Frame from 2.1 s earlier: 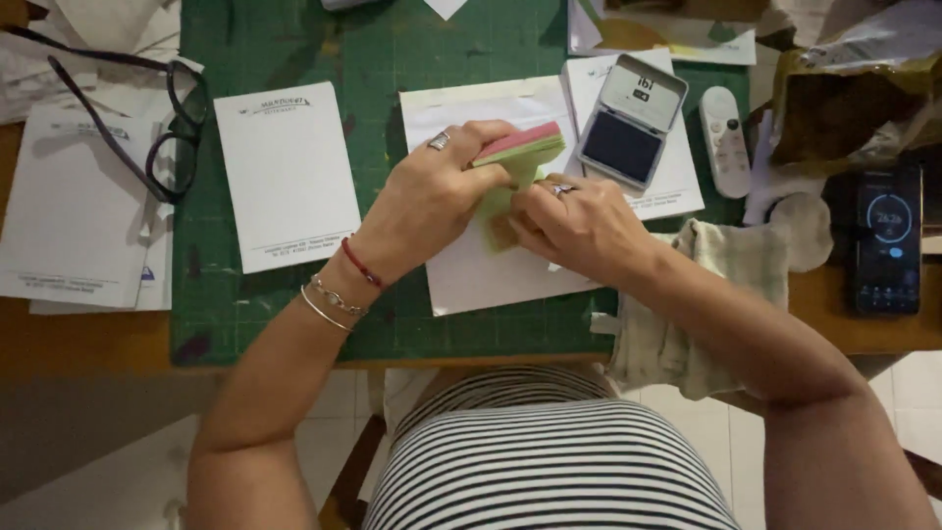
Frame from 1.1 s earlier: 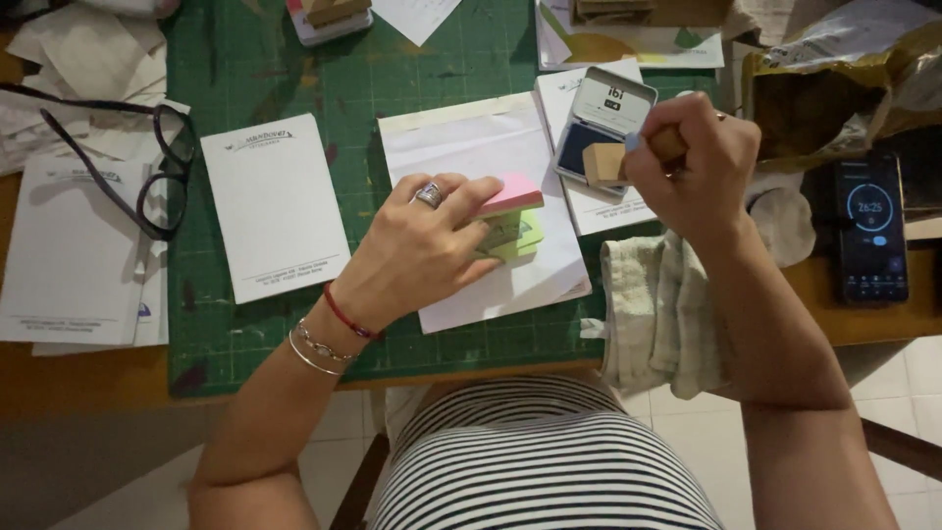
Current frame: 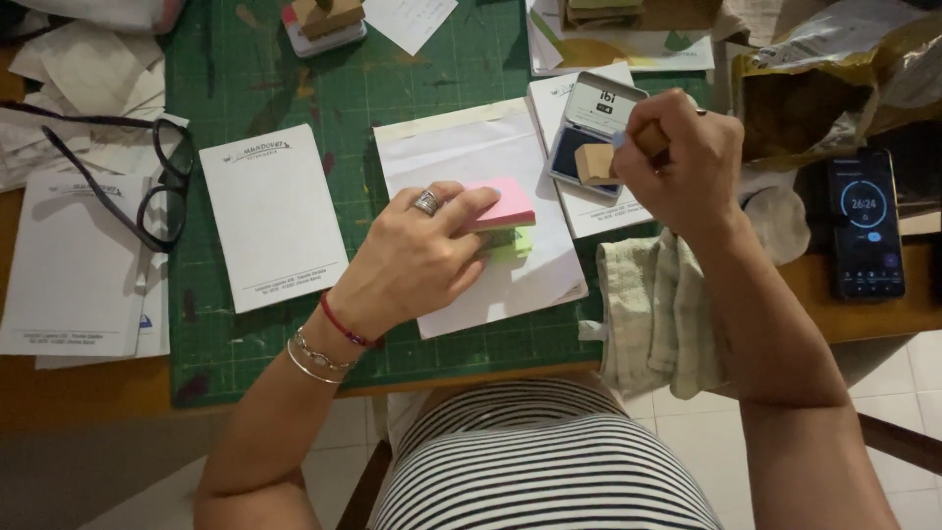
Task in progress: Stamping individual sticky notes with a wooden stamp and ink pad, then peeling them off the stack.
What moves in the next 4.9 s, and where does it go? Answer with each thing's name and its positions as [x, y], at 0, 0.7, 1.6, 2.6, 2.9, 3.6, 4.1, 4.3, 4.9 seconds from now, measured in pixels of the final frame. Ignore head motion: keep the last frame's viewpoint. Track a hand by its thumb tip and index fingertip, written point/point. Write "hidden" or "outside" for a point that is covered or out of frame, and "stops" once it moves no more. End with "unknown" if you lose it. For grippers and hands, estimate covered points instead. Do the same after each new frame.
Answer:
wooden stamp: [608, 160] [608, 152] [604, 146] [597, 148] [595, 145] [590, 146] [483, 247] [481, 250] [494, 251]
pink and green sticky note stack: [499, 218] [499, 216] [497, 218] [490, 219] [496, 231] [488, 222] [477, 212] [474, 214] [488, 218]
left hand: [487, 250]/[473, 242] [487, 237]/[466, 249] [484, 229]/[475, 219] [488, 235]/[495, 223] [491, 224]/[498, 190] [477, 207]/[503, 181] [476, 199]/[501, 174] [479, 199]/[500, 173] [480, 209]/[500, 201]
right hand: [632, 132]/[637, 135] [638, 124]/[641, 128] [563, 237]/[571, 234] [601, 140]/[626, 116] [602, 147]/[613, 110] [614, 138]/[621, 119] [495, 250]/[497, 232] [492, 251]/[492, 232] [501, 252]/[501, 233]

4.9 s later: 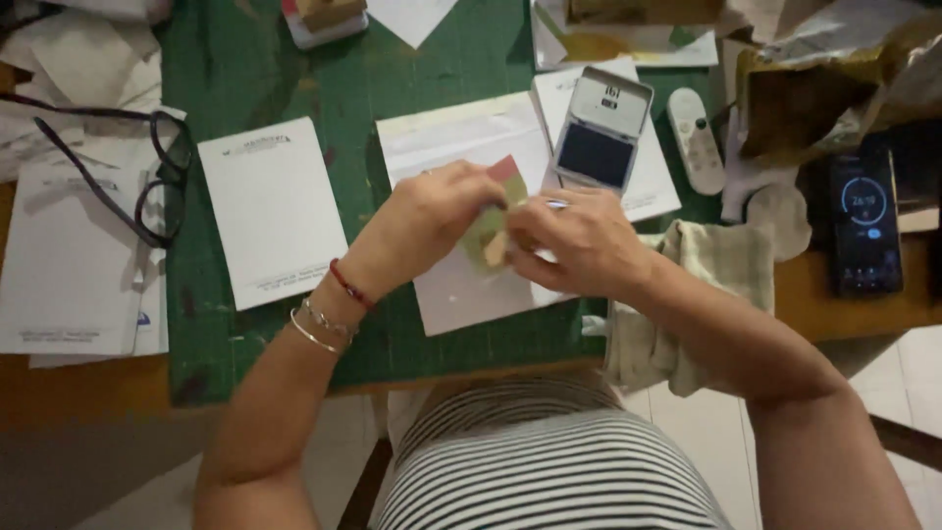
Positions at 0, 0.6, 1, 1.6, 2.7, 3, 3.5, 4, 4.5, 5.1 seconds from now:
wooden stamp: [502, 247] [604, 142] [594, 144] [593, 145] [595, 145] [599, 142] [601, 143] [534, 229] [488, 240] [490, 241]
left hand: [487, 205]/[507, 197] [499, 224]/[503, 226] [490, 225]/[499, 229] [476, 235]/[507, 222] [477, 232]/[519, 220] [477, 231]/[520, 219] [475, 221]/[515, 209] [471, 208]/[512, 193] [466, 197]/[509, 182] [471, 203]/[510, 187]
right hand: [508, 248]/[508, 229] [622, 131]/[635, 119] [603, 130]/[617, 122] [611, 128]/[619, 125] [610, 132]/[619, 123] [618, 130]/[627, 126] [623, 133]/[631, 124] [546, 222]/[546, 205] [502, 244]/[504, 221] [506, 240]/[498, 221]

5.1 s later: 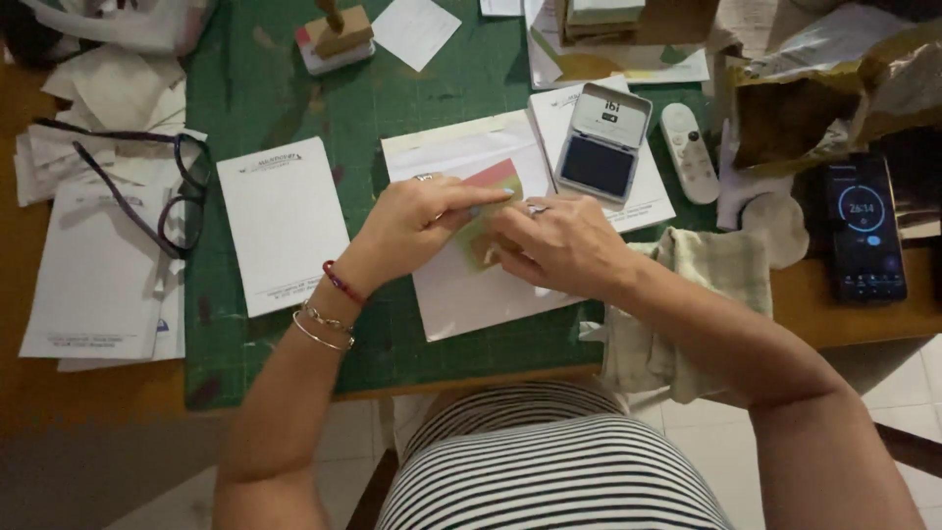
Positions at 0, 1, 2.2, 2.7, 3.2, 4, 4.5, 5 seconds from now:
wooden stamp: [487, 247] [612, 151] stops
pink and green sticky note stack: [486, 212] [503, 225] stops
yellow potato chip: hidden hidden hidden hidden [756, 125] [602, 453] hidden hidden
left hand: [469, 212]/[506, 196] [476, 227]/[504, 225] [471, 228]/[503, 224] [471, 228]/[504, 223] [466, 226]/[505, 222] [473, 230]/[501, 225] stops
right hand: [503, 248]/[495, 229] [607, 153]/[634, 91] [752, 127]/[772, 96] [761, 111]/[775, 95] [779, 124]/[792, 129] [657, 448]/[615, 418] [567, 451]/[524, 446] [770, 514]/[715, 489]

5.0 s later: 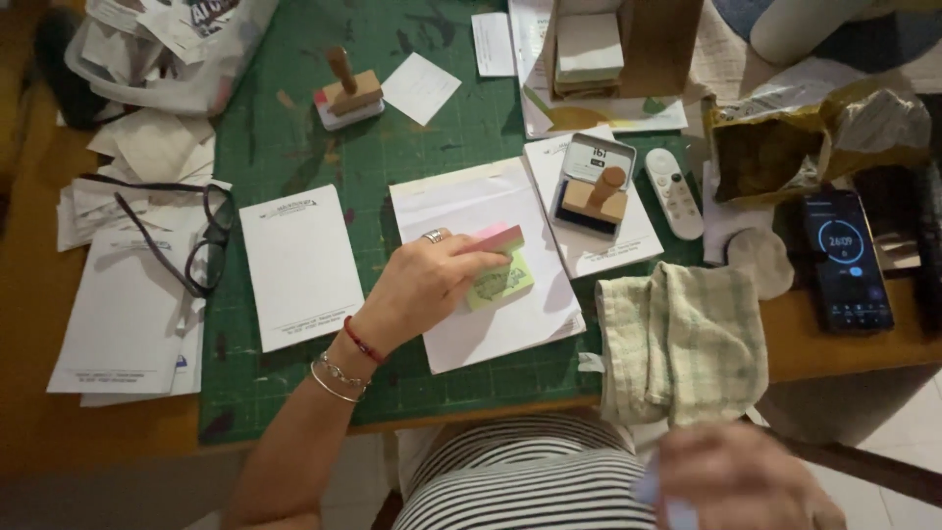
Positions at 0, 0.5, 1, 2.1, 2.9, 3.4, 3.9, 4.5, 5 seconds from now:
wooden stamp: [596, 199] [596, 199] [596, 199] [583, 194] [581, 196] [585, 193] [579, 195] [501, 285] [481, 288]
left hand: [474, 271]/[501, 261] [475, 268]/[506, 261] [475, 270]/[505, 261] [479, 281]/[486, 284] [480, 294]/[499, 279] [469, 279]/[511, 276] [470, 274]/[497, 275] [467, 251]/[498, 245] [467, 256]/[497, 253]
right hand: outside/[702, 512] [685, 324]/[699, 300] [643, 250]/[661, 196] [589, 185]/[607, 172] [589, 185]/[606, 173] [592, 189]/[610, 173] [592, 188]/[607, 175] [514, 285]/[519, 267] [491, 289]/[485, 268]

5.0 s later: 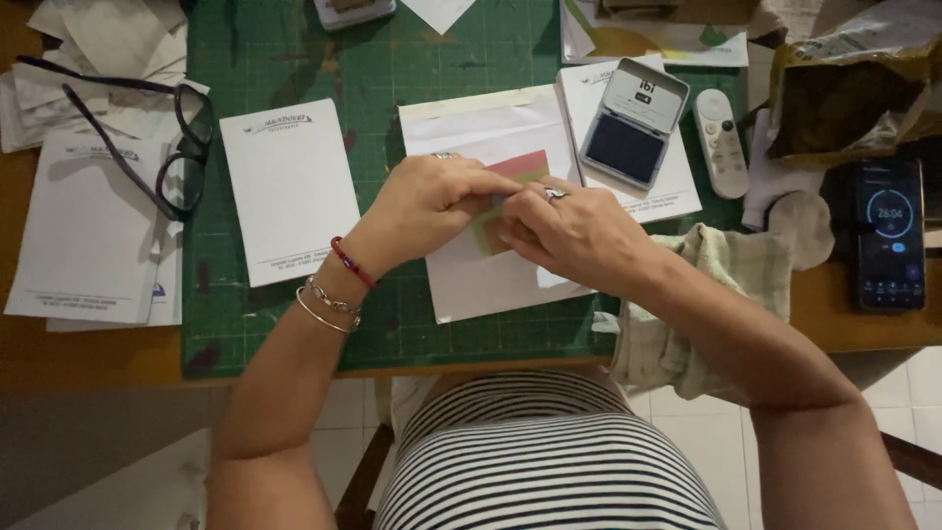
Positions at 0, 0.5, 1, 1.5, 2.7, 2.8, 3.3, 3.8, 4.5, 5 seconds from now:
wooden stamp: [502, 234] [503, 229] [549, 208] [627, 131] [621, 136] [623, 134] [622, 135] [619, 150] [500, 225] [499, 226]
left hand: [486, 196]/[521, 195] [488, 193]/[520, 184] [489, 192]/[525, 188] [492, 215]/[511, 224] [489, 226]/[513, 215] [488, 222]/[516, 212] [483, 214]/[542, 199] [487, 200]/[529, 189] [482, 187]/[522, 169] [490, 187]/[524, 168]
right hand: [510, 236]/[506, 211] [505, 231]/[513, 212] [565, 201]/[579, 170] [644, 118]/[662, 113] [633, 127]/[651, 115] [633, 128]/[651, 114] [632, 126]/[652, 115] [635, 144]/[654, 123] [510, 229]/[510, 201] [505, 223]/[507, 195]

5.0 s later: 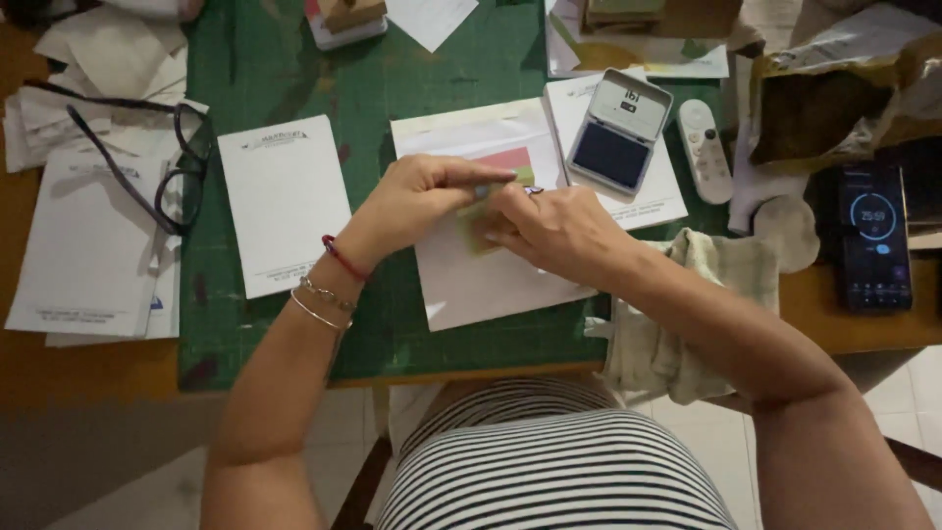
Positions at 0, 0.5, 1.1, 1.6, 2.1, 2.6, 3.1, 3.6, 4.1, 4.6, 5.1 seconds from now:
wooden stamp: [489, 231] [615, 155] [606, 142] [605, 142] [606, 141] [605, 139] [589, 182] [483, 235] [489, 226] stops
left hand: [478, 194]/[511, 174] [475, 201]/[515, 185] [490, 217]/[495, 226] [486, 238]/[502, 222] [478, 219]/[516, 206] [471, 211]/[512, 200] [477, 198]/[512, 186] [476, 188]/[511, 178] [479, 186]/[510, 177] [481, 188]/[507, 175] [475, 194]/[507, 180]
right hand: [494, 228]/[495, 201] [637, 136]/[653, 124] [614, 134]/[638, 121] [615, 135]/[636, 118] [614, 137]/[635, 112] [616, 130]/[637, 115] [611, 174]/[623, 147] [500, 227]/[498, 204] [496, 231]/[498, 205] [496, 227]/[496, 195] [492, 229]/[503, 205]

